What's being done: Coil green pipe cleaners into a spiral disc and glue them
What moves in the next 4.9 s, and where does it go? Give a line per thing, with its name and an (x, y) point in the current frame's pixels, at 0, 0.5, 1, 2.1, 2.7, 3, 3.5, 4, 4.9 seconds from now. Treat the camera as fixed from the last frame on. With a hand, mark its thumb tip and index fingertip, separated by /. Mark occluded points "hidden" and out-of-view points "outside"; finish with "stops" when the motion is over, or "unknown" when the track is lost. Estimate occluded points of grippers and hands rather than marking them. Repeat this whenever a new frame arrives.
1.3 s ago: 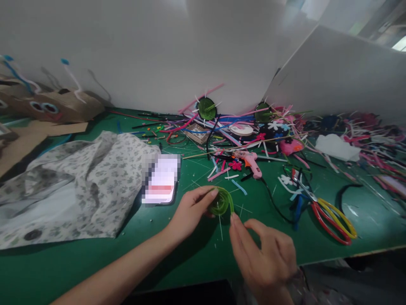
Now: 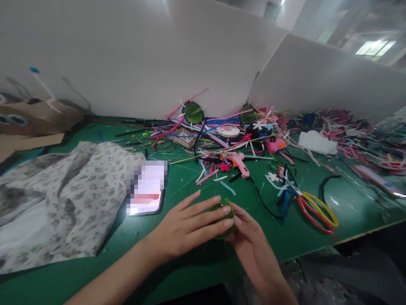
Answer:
green pipe cleaner spiral: (223, 219) (226, 210) (213, 215) (203, 193) (201, 195) (201, 196) (202, 202) (202, 202) (203, 197)
left hand: (207, 230)/(228, 225) (208, 198)/(208, 204) (213, 215)/(209, 220) (208, 194)/(208, 193) (207, 197)/(203, 197) (206, 201)/(203, 199) (208, 210)/(201, 209) (208, 210)/(202, 209) (205, 206)/(201, 202)
right hand: (235, 217)/(229, 205) (238, 210)/(236, 199) (252, 214)/(229, 206) (209, 184)/(212, 184) (207, 187)/(209, 187) (208, 187)/(208, 188) (208, 193)/(210, 195) (209, 191)/(211, 197) (211, 186)/(210, 191)

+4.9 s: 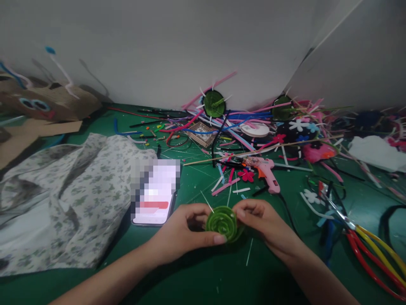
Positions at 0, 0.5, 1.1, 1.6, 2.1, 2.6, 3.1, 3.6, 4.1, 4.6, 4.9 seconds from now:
green pipe cleaner spiral: (223, 225) (219, 205) (220, 207) (221, 211) (218, 211) (218, 209) (217, 209) (217, 209) (217, 208) (219, 209) (222, 211)
left hand: (226, 241)/(218, 229) (220, 210)/(222, 207) (222, 214)/(218, 213) (221, 218)/(221, 217) (217, 209)/(213, 219) (215, 209)/(215, 211) (215, 207)/(213, 212) (215, 206)/(213, 213) (215, 206)/(213, 213) (216, 206)/(215, 213) (218, 213)/(215, 213)
right hand: (236, 213)/(231, 216) (236, 203)/(237, 191) (236, 206)/(233, 202) (232, 204)/(232, 207) (232, 212)/(234, 210) (231, 212)/(231, 205) (231, 210)/(230, 205) (231, 212)/(222, 204) (229, 212)/(219, 204) (237, 205)/(228, 196) (233, 213)/(232, 190)

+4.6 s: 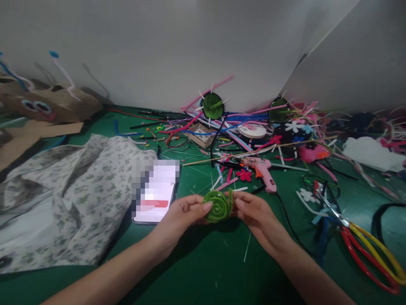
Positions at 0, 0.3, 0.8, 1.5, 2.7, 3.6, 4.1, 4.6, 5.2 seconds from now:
green pipe cleaner spiral: (217, 206) (220, 208) (221, 209) (221, 211) (215, 207) (221, 196) (221, 198) (222, 199) (219, 210)
left hand: (214, 204)/(213, 211) (217, 209)/(213, 211) (218, 211)/(213, 209) (219, 213)/(216, 211) (217, 215)/(211, 203) (214, 204)/(217, 197) (220, 215)/(217, 204) (221, 220)/(216, 211) (219, 217)/(216, 216)
right hand: (234, 201)/(226, 194) (230, 210)/(230, 189) (232, 213)/(236, 193) (231, 212)/(237, 195) (230, 206)/(231, 200) (234, 199)/(234, 193) (227, 210)/(227, 194) (224, 218)/(228, 194) (223, 231)/(222, 207)

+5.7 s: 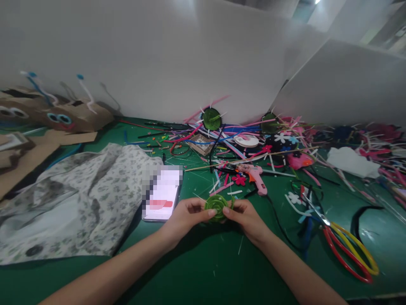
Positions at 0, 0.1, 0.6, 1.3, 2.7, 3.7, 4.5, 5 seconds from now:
green pipe cleaner spiral: (217, 208) (216, 208) (215, 210) (214, 203) (217, 196) (224, 218) (225, 171) (232, 189)
left hand: (217, 212)/(212, 214) (217, 215)/(213, 213) (217, 215)/(213, 213) (212, 205)/(213, 202) (211, 201)/(213, 205) (208, 205)/(216, 215) (223, 176)/(220, 178) (232, 192)/(226, 195)
right hand: (222, 209)/(221, 214) (222, 210)/(220, 215) (221, 212)/(218, 214) (232, 203)/(230, 196) (224, 204)/(221, 203) (238, 221)/(237, 215) (239, 194)/(242, 195) (239, 212)/(238, 202)

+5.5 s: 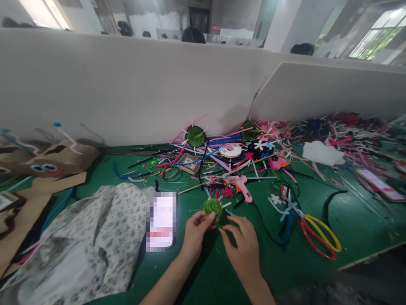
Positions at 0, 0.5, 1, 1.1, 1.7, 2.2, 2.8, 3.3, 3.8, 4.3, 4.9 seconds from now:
green pipe cleaner spiral: (213, 209) (212, 209) (203, 198) (202, 195) (206, 196) stops
left hand: (215, 215)/(214, 216) (215, 213)/(212, 217) (206, 202)/(203, 208) (205, 198)/(203, 204) (207, 198)/(205, 205) stops
right hand: (226, 231)/(224, 230) (236, 189)/(245, 180) (242, 191)/(248, 181) (241, 192)/(247, 182) (239, 195)/(244, 184) (237, 196)/(242, 185) stops

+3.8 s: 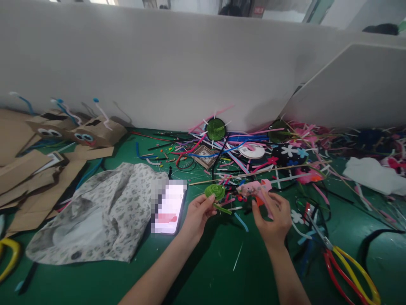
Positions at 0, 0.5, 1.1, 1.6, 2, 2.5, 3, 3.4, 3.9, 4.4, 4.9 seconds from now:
right hand: (256, 201)/(261, 191) (254, 203)/(259, 194) (255, 204)/(259, 194) (257, 204)/(260, 196) (258, 203)/(260, 195) (260, 203)/(260, 196) (262, 202)/(261, 195) (263, 203)/(261, 194) (262, 203)/(260, 195) (256, 200)/(261, 190) (239, 222)/(239, 217)

